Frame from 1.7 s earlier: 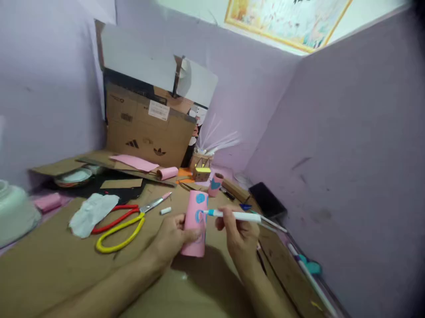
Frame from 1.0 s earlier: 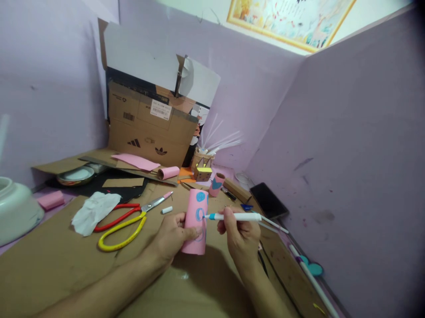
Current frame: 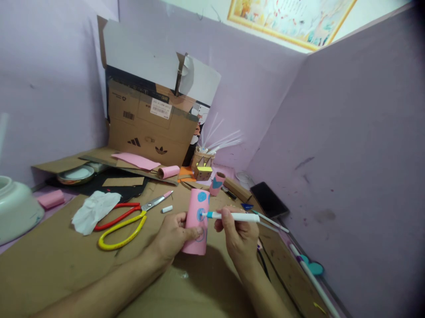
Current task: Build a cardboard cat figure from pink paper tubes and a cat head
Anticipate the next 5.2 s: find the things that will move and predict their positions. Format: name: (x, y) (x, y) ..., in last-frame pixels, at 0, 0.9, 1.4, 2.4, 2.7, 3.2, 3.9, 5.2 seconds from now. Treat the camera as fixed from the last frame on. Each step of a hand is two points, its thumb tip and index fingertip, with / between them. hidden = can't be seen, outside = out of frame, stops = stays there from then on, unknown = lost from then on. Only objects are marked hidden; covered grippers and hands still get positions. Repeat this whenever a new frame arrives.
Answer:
right hand: (223, 211)/(217, 220) (225, 210)/(220, 223) (226, 209)/(222, 227) (225, 211)/(218, 221) (229, 209)/(222, 223) (227, 208)/(223, 226) (225, 210)/(216, 219) (231, 207)/(224, 223)

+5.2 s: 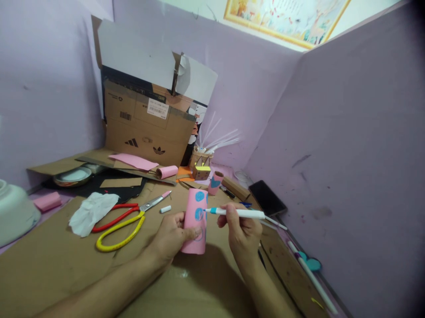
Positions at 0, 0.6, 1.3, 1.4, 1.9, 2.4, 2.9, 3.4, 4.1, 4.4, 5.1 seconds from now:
white marker with blue tip: (235, 212) (229, 215) (229, 215) (230, 214) (231, 215) (235, 213) (229, 216) stops
right hand: (228, 206)/(222, 222) (222, 209)/(215, 219) (222, 209)/(216, 221) (223, 208)/(217, 220) (223, 209)/(217, 223) (227, 208)/(221, 224) (221, 209)/(214, 219) stops

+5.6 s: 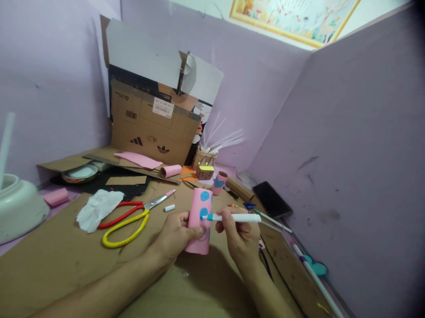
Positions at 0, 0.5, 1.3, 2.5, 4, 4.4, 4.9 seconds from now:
pink paper tube with blue dots: (200, 221) (200, 220) (199, 220) (200, 220) (203, 210) (198, 217) (196, 214)
white marker with blue tip: (232, 217) (233, 217) (237, 215) (248, 210) (266, 207) (236, 229) (239, 243)
left hand: (211, 228)/(206, 222) (210, 228)/(205, 222) (210, 228)/(205, 222) (210, 230)/(205, 222) (209, 237)/(202, 227) (204, 244)/(199, 232) (202, 242)/(199, 233)
right hand: (224, 213)/(217, 219) (225, 211)/(219, 220) (228, 209)/(222, 222) (244, 202)/(234, 201) (272, 196)/(248, 192) (224, 219)/(221, 224) (225, 232)/(221, 241)

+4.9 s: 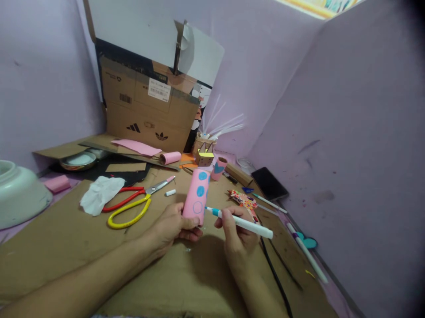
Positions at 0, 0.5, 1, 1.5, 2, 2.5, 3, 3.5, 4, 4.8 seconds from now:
white marker with blue tip: (238, 221) (234, 218) (233, 216) (232, 216) (228, 218) (229, 220) (235, 218) (235, 215) (236, 216) (231, 217)
right hand: (225, 212)/(222, 220) (221, 209)/(217, 217) (220, 208)/(217, 216) (218, 208)/(215, 217) (214, 210)/(211, 216) (214, 211)/(211, 219) (222, 207)/(219, 217) (222, 205)/(218, 215) (222, 207)/(218, 216) (218, 208)/(213, 214)

